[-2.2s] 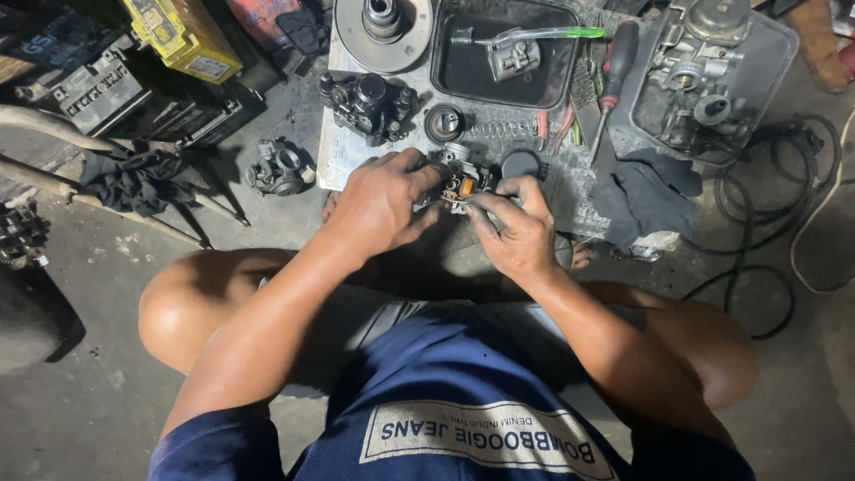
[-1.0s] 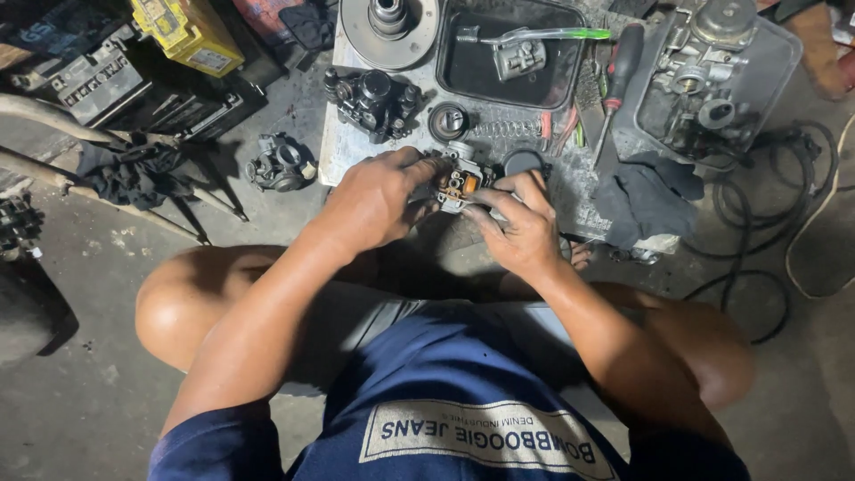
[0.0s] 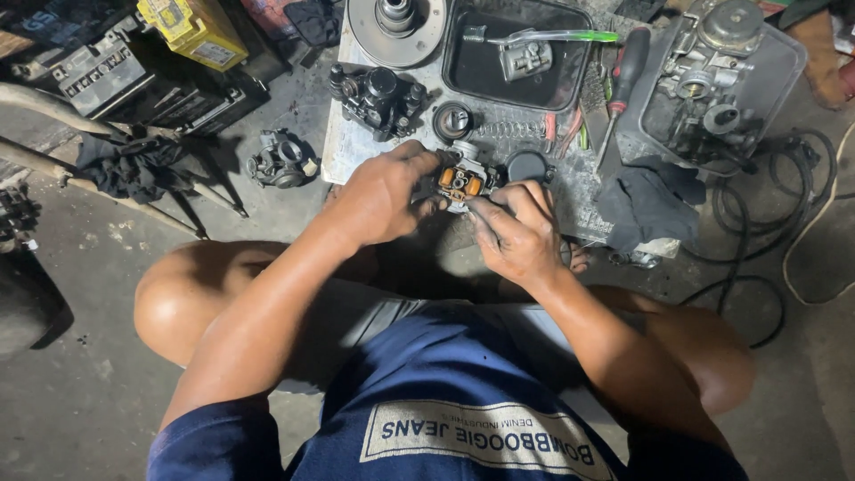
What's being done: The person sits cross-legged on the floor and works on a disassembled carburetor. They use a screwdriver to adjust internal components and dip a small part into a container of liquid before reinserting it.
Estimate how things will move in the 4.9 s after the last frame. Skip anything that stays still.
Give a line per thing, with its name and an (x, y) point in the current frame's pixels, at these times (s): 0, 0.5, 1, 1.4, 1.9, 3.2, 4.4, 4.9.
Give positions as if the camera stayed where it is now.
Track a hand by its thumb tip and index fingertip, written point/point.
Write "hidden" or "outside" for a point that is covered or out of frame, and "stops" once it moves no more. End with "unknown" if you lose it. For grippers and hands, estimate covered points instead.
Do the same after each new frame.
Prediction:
left hand: (429, 207)/(435, 161) (435, 200)/(434, 159) (436, 193)/(437, 161) (436, 189)/(437, 165) (441, 188)/(438, 167) (444, 191)/(442, 168) (468, 226)/(447, 160) (464, 219)/(442, 161)
right hand: (473, 210)/(468, 204) (474, 209)/(469, 200) (476, 203)/(481, 175) (474, 200)/(477, 175) (475, 202)/(483, 176) stops

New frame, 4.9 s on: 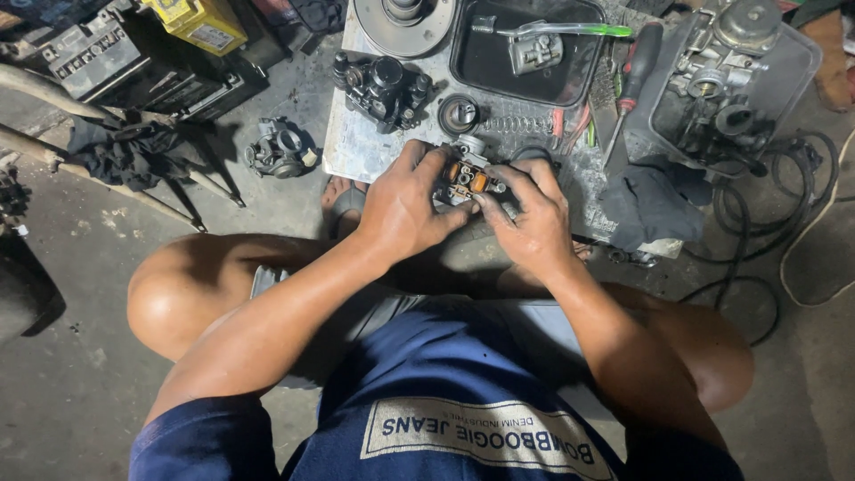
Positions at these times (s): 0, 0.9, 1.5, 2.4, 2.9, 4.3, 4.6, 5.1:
left hand: (468, 213)/(446, 153) (445, 206)/(444, 154) (447, 204)/(446, 158) (452, 203)/(445, 154) (449, 204)/(440, 149) (501, 226)/(488, 186) (525, 289)/(534, 264) (524, 285)/(539, 277)
right hand: (480, 195)/(490, 170) (488, 206)/(485, 199) (481, 211)/(471, 196) (477, 209)/(467, 194) (480, 211)/(473, 187) (564, 194)/(572, 184) (529, 208)/(548, 170) (519, 203)/(543, 154)

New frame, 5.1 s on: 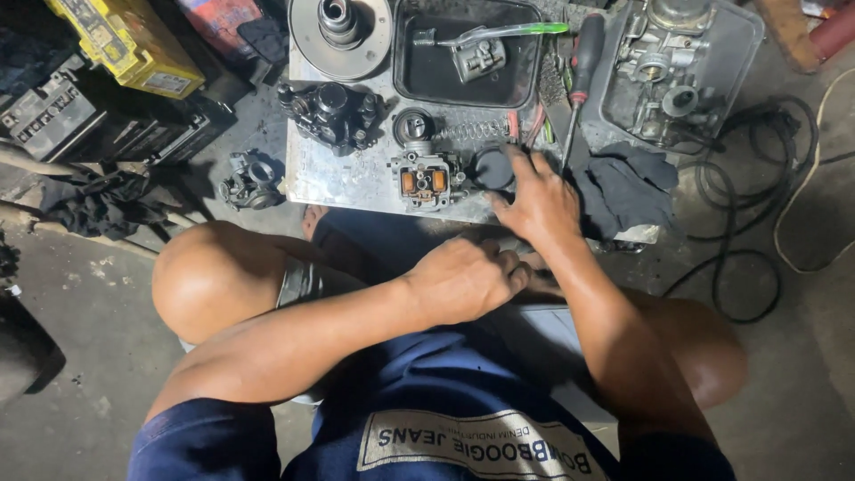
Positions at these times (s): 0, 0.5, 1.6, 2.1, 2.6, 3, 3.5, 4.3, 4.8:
left hand: (502, 281)/(516, 272) (501, 281)/(510, 282) (498, 279)/(509, 284) (496, 277)/(510, 280) (491, 277)/(506, 277) (488, 275)/(502, 276) (488, 274)/(506, 273) (479, 276)/(490, 272) (409, 226)/(408, 194)
right hand: (493, 202)/(510, 151) (485, 191)/(501, 142) (530, 196)/(534, 160) (531, 197)/(529, 154) (537, 197)/(535, 156) (530, 200)/(545, 179) (532, 206)/(548, 196) (525, 175)/(533, 167) (468, 167)/(474, 160)

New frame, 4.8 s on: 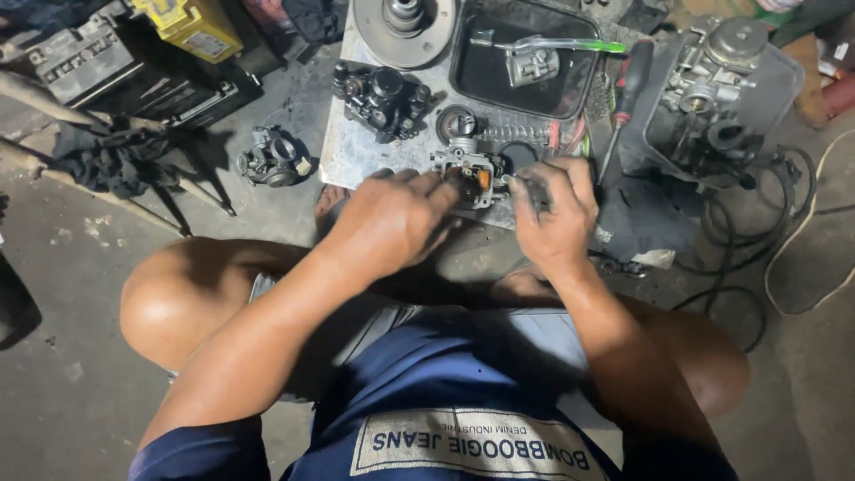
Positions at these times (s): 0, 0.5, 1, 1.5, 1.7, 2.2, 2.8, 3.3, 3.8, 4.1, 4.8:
screwdriver with red and black handle: (632, 84) (632, 84) (632, 84) (632, 84) (632, 84) (632, 84) (632, 84) (632, 84) (650, 93) (677, 75) (690, 46)
removable metal screwdriver shaft: (608, 155) (608, 155) (608, 155) (608, 155) (608, 155) (608, 155) (608, 155) (608, 155) (634, 152) (647, 153) (626, 211)
left hand: (444, 225)/(448, 193) (433, 213)/(441, 186) (431, 213)/(438, 176) (431, 211)/(439, 176) (431, 211)/(438, 176) (438, 222)/(445, 180) (561, 245)/(570, 226) (582, 228)/(587, 198) (579, 214)/(592, 172) (611, 196)/(609, 148) (630, 186)/(622, 164)
right hand: (514, 175)/(521, 170) (467, 184)/(475, 175) (452, 193)/(459, 186) (450, 196)/(454, 191) (448, 198)/(455, 195) (583, 144)/(591, 131) (595, 163)/(611, 167) (597, 157)/(606, 156) (629, 166)/(614, 168) (636, 180)/(621, 171) (593, 232)/(603, 220)

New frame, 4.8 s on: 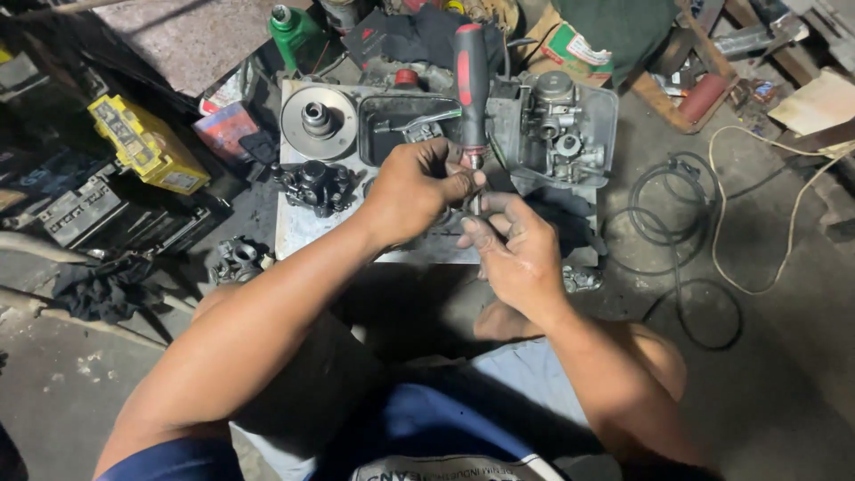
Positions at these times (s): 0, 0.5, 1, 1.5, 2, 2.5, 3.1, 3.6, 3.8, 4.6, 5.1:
screwdriver with red and black handle: (472, 94) (458, 86) (486, 111) (494, 116) (561, 90) (547, 108) (542, 120) (534, 130) (539, 131) (522, 132) (524, 138)
removable metal screwdriver shaft: (477, 198) (452, 199) (444, 199) (436, 203) (433, 174) (399, 127) (427, 133) (440, 160) (445, 165) (439, 188) (443, 192)
left hand: (474, 181)/(471, 172) (452, 173)/(449, 163) (451, 189)/(446, 182) (446, 188)/(438, 186) (432, 172)/(426, 170) (396, 125)/(383, 120) (414, 129)/(400, 126) (444, 173)/(430, 161) (447, 179)/(433, 167) (380, 266)/(380, 180) (390, 261)/(387, 182)
right hand: (468, 221)/(475, 213) (483, 192)/(484, 170) (489, 162)/(496, 130) (474, 143)/(478, 136) (527, 103)/(550, 89) (532, 111)/(555, 98) (527, 122)/(575, 91) (509, 139)/(564, 92) (506, 145)/(536, 108) (478, 158)/(498, 132) (481, 162)/(502, 136)

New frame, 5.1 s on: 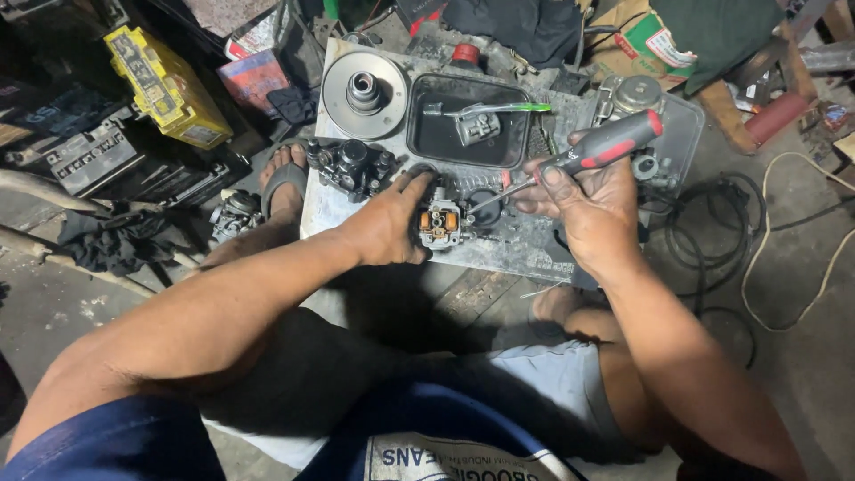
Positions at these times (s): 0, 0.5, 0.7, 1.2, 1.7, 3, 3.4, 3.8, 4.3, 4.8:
carburetor body with orange floats: (440, 220) (444, 217) (446, 217) (449, 214) (446, 217) (452, 207) stops
screwdriver with red and black handle: (601, 147) (611, 146) (612, 147) (596, 150) (592, 146) (556, 177) (605, 163) (582, 167) (528, 182) (524, 182)
removable metal screwdriver shaft: (500, 196) (506, 197) (507, 198) (498, 201) (510, 183) (500, 202) (521, 180) (491, 197) (466, 213) (464, 212)
left hand: (424, 259)/(431, 170) (423, 251)/(422, 186) (422, 250)/(424, 183) (427, 247)/(433, 177) (419, 247)/(426, 182) (434, 241)/(429, 168) (433, 241)/(435, 170) (437, 243)/(440, 174) (439, 242)/(438, 182) (440, 237)/(442, 176)
right hand: (552, 170)/(579, 142) (559, 171)/(587, 144) (560, 175)/(587, 147) (545, 176)/(574, 146) (548, 167)/(577, 145) (525, 194)/(535, 184) (560, 175)/(581, 155) (529, 190)/(559, 153) (487, 210)/(511, 170) (488, 209)/(508, 173)

